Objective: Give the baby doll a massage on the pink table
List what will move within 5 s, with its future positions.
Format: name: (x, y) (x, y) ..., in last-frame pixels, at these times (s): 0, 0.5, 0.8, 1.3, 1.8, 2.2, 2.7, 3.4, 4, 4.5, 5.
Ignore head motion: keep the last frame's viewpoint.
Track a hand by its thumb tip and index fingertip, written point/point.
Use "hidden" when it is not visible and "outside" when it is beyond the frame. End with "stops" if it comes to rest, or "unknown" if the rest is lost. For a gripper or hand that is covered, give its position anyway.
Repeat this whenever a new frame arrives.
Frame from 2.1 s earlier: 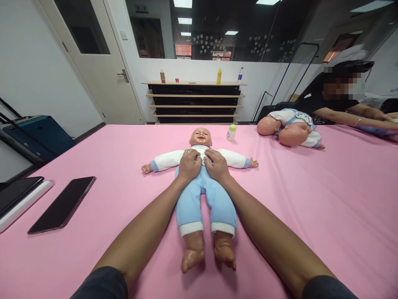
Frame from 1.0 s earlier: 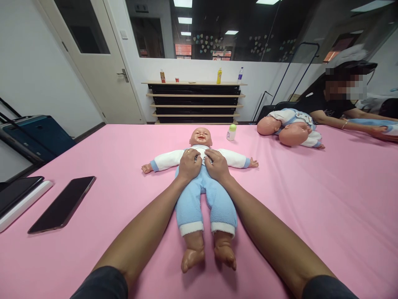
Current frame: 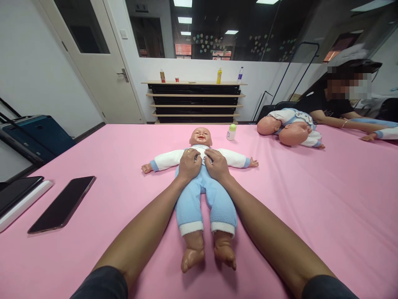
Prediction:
left hand: (198, 156)/(202, 156) (198, 156)/(202, 156) (199, 156)/(201, 156) (199, 156)/(201, 156) (199, 156)/(201, 156) (199, 156)/(202, 155) (198, 156)/(201, 154) (198, 155)/(199, 150) (196, 155)/(197, 152) (199, 153)/(201, 149) (195, 153)/(194, 149)

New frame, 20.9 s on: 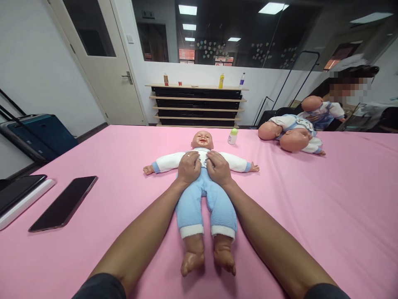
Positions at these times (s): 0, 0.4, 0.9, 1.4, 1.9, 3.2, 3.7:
left hand: (198, 160)/(201, 156) (200, 160)/(203, 154) (199, 158)/(198, 153) (193, 157)/(191, 152) (179, 162)/(176, 161) (160, 156)/(146, 148) (168, 156)/(158, 145)
right hand: (209, 161)/(206, 156) (208, 160)/(206, 154) (211, 158)/(210, 154) (215, 157)/(213, 157) (229, 164)/(231, 160) (248, 159)/(258, 152) (240, 156)/(249, 149)

